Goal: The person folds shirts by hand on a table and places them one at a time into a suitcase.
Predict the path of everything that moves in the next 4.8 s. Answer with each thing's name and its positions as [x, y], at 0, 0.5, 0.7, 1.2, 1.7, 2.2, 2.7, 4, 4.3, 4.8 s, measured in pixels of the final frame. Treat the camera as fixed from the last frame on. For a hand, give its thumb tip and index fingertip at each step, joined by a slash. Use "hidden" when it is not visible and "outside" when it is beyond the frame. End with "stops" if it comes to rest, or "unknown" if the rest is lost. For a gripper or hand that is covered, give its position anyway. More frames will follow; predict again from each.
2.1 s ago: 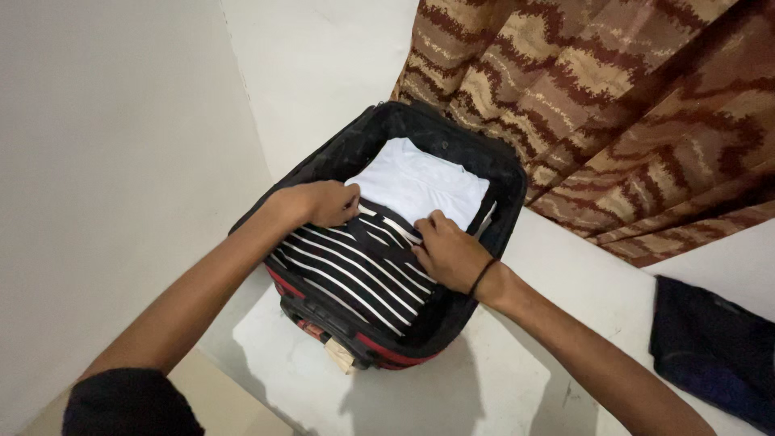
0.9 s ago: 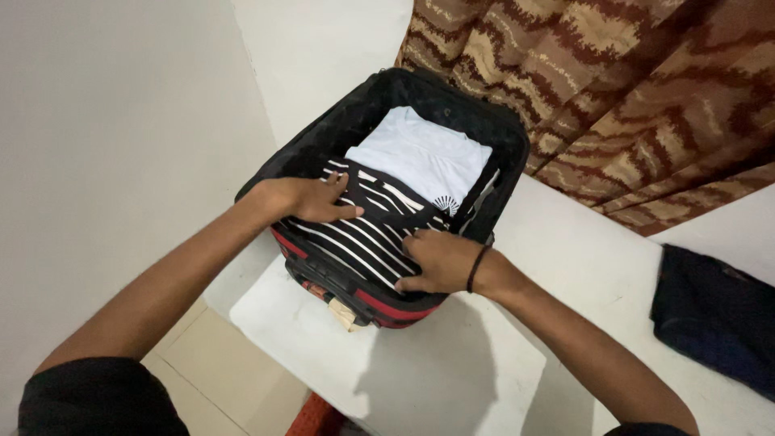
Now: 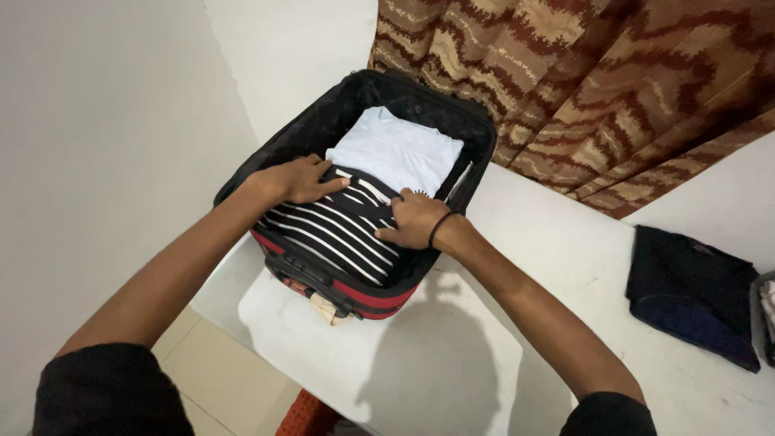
black and white striped shirt: [341, 224] [353, 213] stops
taupe shirt with flag patch: hidden outside outside outside outside outside outside [614, 372] [605, 363] [613, 362]
left hand: [347, 183]/[327, 163] [432, 168]/[430, 138] [550, 195]/[550, 164] [691, 304]/[695, 278] outside outside outside [512, 311]/[516, 285] [536, 288]/[522, 266] [549, 288]/[541, 273]
right hand: [375, 236]/[398, 211] [484, 195]/[486, 180] [571, 221]/[576, 207] [773, 346]/outside outside outside outside [529, 359]/[573, 328] [499, 359]/[559, 328] [526, 358]/[558, 328]

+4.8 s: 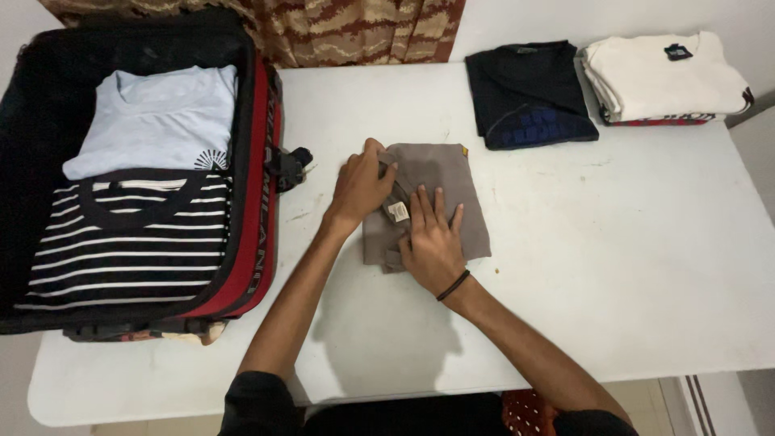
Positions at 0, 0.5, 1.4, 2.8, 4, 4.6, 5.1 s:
taupe shirt with flag patch: [426, 206] [425, 202] [422, 202] [485, 201] [531, 211] [565, 210] [541, 207]
left hand: [394, 164]/[381, 154] [405, 149]/[395, 143] [404, 142]/[410, 138] [362, 209]/[358, 193] [435, 230]/[420, 191] [483, 228]/[451, 213] [358, 211]/[336, 208]
right hand: [406, 238]/[417, 196] [416, 201]/[418, 188] [403, 209]/[426, 154] [612, 215]/[614, 171] [579, 215]/[593, 178] [615, 218]/[628, 181] [614, 218]/[629, 181]

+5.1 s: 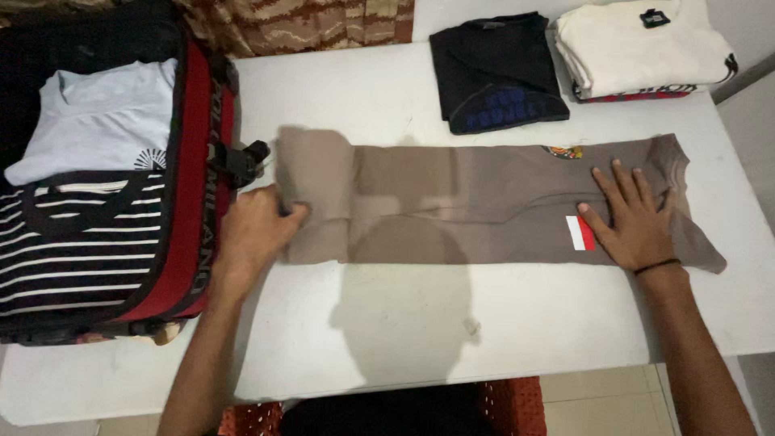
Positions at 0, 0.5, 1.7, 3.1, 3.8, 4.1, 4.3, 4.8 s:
left hand: [302, 209]/[281, 206] [287, 207]/[267, 183] [346, 196]/[328, 159] [298, 205]/[275, 180] [307, 211]/[290, 191] [373, 204]/[364, 160] [373, 202]/[357, 154] [341, 195]/[319, 156]
right hand: [579, 209]/[597, 170] [595, 209]/[609, 170] [631, 161]/[654, 138] [644, 161]/[667, 144] [414, 226]/[415, 186] [398, 212]/[404, 173] [401, 207]/[410, 165] [514, 178]/[529, 144]

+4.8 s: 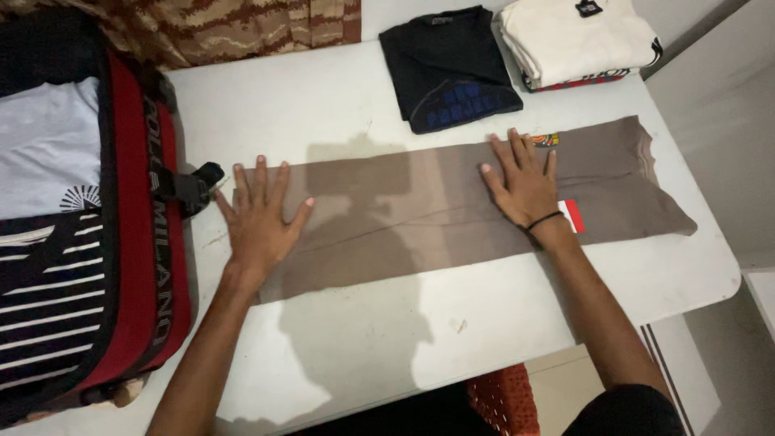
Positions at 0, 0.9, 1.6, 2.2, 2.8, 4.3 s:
taupe shirt with flag patch: [458, 208] [464, 202] [465, 208] [462, 211] [487, 208] [515, 200]
left hand: [312, 201]/[283, 162] [269, 210]/[231, 187] [258, 229]/[244, 219] [261, 227]/[243, 200] [329, 213]/[317, 166] [432, 301]/[445, 269]
right hand: [485, 169]/[496, 134] [593, 136]/[609, 115] [329, 220]/[336, 175] [306, 218]/[319, 178] [338, 169]/[309, 168] [413, 195]/[424, 149]

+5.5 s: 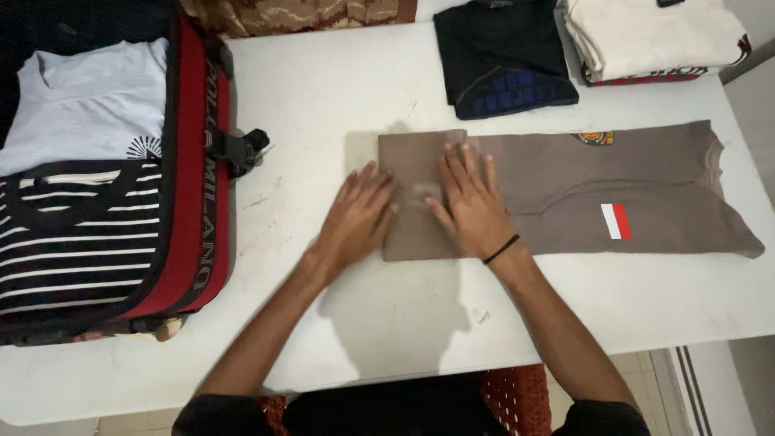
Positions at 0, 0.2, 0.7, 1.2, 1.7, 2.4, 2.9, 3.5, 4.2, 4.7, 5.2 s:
taupe shirt with flag patch: [555, 194] [558, 192] [556, 195] [557, 201] [555, 198] [553, 200] [557, 203] [561, 197] [484, 206] [520, 207] [537, 204]
left hand: [395, 209]/[392, 181] [396, 184]/[398, 150] [406, 192]/[389, 136] [413, 226]/[401, 161] [412, 276]/[411, 223] [408, 235]/[404, 186] [402, 223]/[375, 173] [407, 214]/[399, 164] [322, 190]/[315, 143] [407, 185]/[412, 128] [464, 287]/[462, 211]
right hand: [428, 202]/[445, 159] [400, 227]/[426, 175] [422, 229]/[442, 184] [431, 178]/[447, 138] [444, 181]/[462, 139] [457, 178]/[475, 144] [444, 191]/[454, 151] [478, 158]/[491, 127] [465, 165]/[443, 152] [484, 160]/[436, 162] [492, 190]/[495, 169]

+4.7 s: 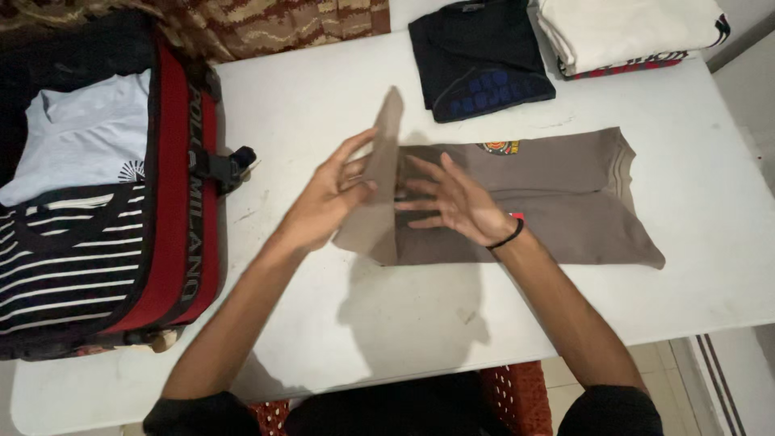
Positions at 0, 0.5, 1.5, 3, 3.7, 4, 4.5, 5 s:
taupe shirt with flag patch: [490, 201] [511, 197] [509, 196] [509, 195] [501, 199] [445, 214] [427, 213] [474, 211]
left hand: [375, 186]/[378, 131] [443, 283]/[437, 208] [425, 196]/[417, 152] [422, 232]/[400, 180] [391, 218]/[380, 178] [330, 209]/[342, 201] [324, 185]/[342, 177] [435, 194]/[450, 170]
right hand: [450, 156]/[412, 162] [467, 185]/[472, 165] [440, 174]/[460, 138] [468, 196]/[505, 161] [460, 204]/[496, 172] [442, 217]/[454, 190] [454, 209]/[442, 191] [508, 231]/[472, 197]

